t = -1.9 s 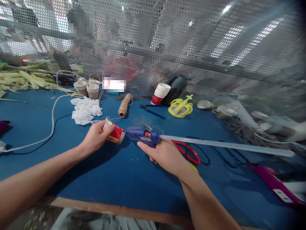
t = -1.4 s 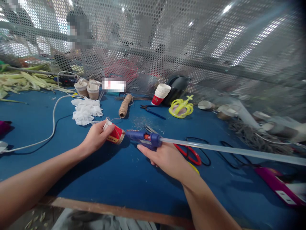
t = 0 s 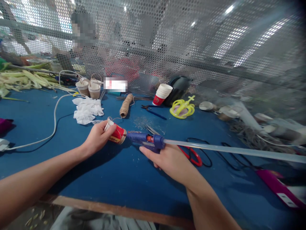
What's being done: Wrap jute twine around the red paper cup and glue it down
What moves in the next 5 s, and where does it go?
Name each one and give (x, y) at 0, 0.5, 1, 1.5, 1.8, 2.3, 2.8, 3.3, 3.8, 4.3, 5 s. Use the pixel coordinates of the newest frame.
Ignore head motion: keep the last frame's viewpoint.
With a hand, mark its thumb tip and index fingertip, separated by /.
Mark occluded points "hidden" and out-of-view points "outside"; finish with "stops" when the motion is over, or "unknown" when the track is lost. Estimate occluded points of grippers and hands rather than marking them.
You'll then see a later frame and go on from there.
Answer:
red paper cup with twine band: (117, 133) (118, 131) (118, 132) (119, 132) (118, 131) (116, 129) (118, 130) (119, 132) (117, 130) (121, 135) (123, 141)
blue hot glue gun: (147, 141) (154, 137) (155, 136) (155, 137) (153, 138) (148, 143) (155, 137) (158, 131) (161, 116) (163, 123) (163, 123)
jute twine strand: (118, 118) (118, 118) (118, 118) (118, 118) (118, 118) (118, 118) (118, 118) (118, 118) (118, 118) (118, 118) (145, 126)
left hand: (116, 125)/(115, 131) (116, 127)/(116, 131) (116, 128)/(116, 131) (116, 128)/(115, 132) (116, 126)/(116, 130) (114, 123)/(114, 128) (115, 126)/(116, 130) (116, 129)/(116, 132) (115, 124)/(116, 128) (118, 131)/(118, 134) (123, 134)/(123, 138)
right hand: (142, 147)/(150, 157) (145, 144)/(151, 154) (146, 143)/(149, 149) (145, 145)/(160, 161) (144, 145)/(160, 163) (141, 149)/(150, 159) (145, 145)/(160, 162) (148, 139)/(150, 143) (158, 118)/(159, 125) (140, 118)/(142, 124) (142, 124)/(139, 125)

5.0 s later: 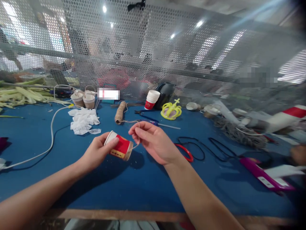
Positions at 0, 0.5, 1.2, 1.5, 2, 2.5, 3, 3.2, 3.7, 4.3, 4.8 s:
red paper cup with twine band: (120, 146) (122, 150) (120, 149) (122, 150) (122, 149) (122, 149) (121, 149) (121, 148) (116, 139) stops
jute twine strand: (137, 130) (141, 133) (137, 137) (135, 139) (133, 139) (132, 138) (131, 137) (131, 136) (131, 135) (130, 139) (129, 139)
left hand: (119, 139)/(120, 143) (123, 143)/(121, 144) (123, 143)/(120, 145) (125, 147)/(122, 147) (124, 148)/(122, 147) (122, 149)/(121, 146) (122, 145)/(120, 144) (121, 142)/(120, 143) (118, 135)/(118, 134) (119, 140)/(118, 135) (120, 139)/(119, 134)
right hand: (134, 129)/(132, 129) (139, 139)/(137, 133) (135, 139)/(134, 138) (133, 136)/(134, 135) (132, 136)/(133, 137) (131, 138)/(130, 139) (129, 138)/(129, 140) (129, 137)/(129, 139) (133, 132)/(132, 137) (129, 142)/(130, 143) (129, 142)/(130, 143)

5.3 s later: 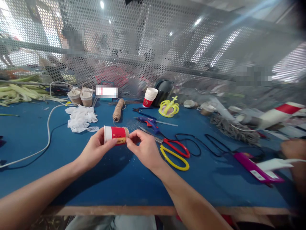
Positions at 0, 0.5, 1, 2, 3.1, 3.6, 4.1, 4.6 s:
red paper cup with twine band: (116, 135) (108, 136) (116, 141) (115, 141) (113, 139) stops
blue hot glue gun: (150, 123) (150, 123) (150, 123) (148, 122) (143, 137) (142, 139) (142, 139) (142, 143)
jute twine strand: (128, 136) (120, 133) (123, 131) (112, 126) stops
left hand: (118, 137)/(117, 132) (110, 127)/(112, 133) (120, 146)/(118, 151) (120, 136)/(116, 140) (118, 132)/(111, 138) stops
right hand: (127, 139)/(129, 141) (120, 145)/(122, 147) (129, 129)/(125, 132) (151, 127)/(153, 128) (140, 144)/(148, 153) (140, 146)/(145, 153) (141, 146)/(142, 150) (141, 149)/(141, 151)

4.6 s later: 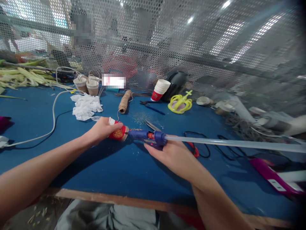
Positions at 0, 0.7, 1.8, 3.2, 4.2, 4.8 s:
blue hot glue gun: (149, 137) (150, 138) (147, 143) (149, 138) (150, 137) (146, 143)

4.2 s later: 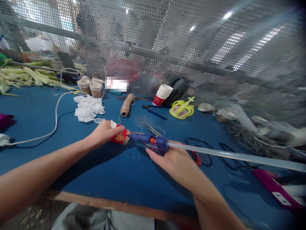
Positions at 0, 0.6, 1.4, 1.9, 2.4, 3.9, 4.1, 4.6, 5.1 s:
blue hot glue gun: (151, 142) (148, 148) (151, 138) (151, 138) (150, 145) (149, 134) (153, 130) (159, 119) (162, 121)
left hand: (125, 128)/(115, 134) (125, 128)/(113, 133) (126, 129)/(115, 135) (126, 130)/(116, 135) (125, 129)/(118, 136) (126, 130)/(115, 135) (125, 130)/(116, 136) (125, 133)/(121, 135) (127, 141)/(122, 145)
right hand: (149, 147)/(150, 150) (148, 153)/(149, 157) (149, 143)/(150, 147) (149, 143)/(151, 149) (151, 151)/(150, 154) (146, 142)/(151, 149) (146, 138)/(154, 146) (156, 118)/(160, 126) (141, 118)/(141, 132)

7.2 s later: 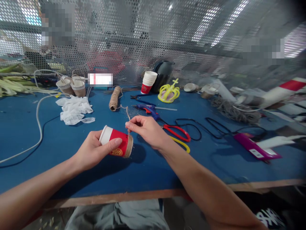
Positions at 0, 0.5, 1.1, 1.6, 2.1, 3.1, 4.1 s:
red paper cup with twine band: (117, 142) (117, 141) (117, 141) (116, 141) (109, 131) (110, 131) (113, 139)
jute twine strand: (129, 123) (130, 121) (127, 124) (126, 125) (121, 124) (122, 125) (109, 122)
left hand: (123, 142)/(120, 145) (121, 142)/(119, 144) (121, 143)/(119, 145) (120, 134)/(117, 139) (112, 120)/(113, 126) (116, 124)/(116, 127) (119, 131)/(117, 136)
right hand: (125, 124)/(128, 129) (127, 121)/(129, 127) (123, 126)/(127, 131) (121, 127)/(126, 132) (120, 132)/(123, 132) (121, 132)/(125, 134) (122, 130)/(109, 131)

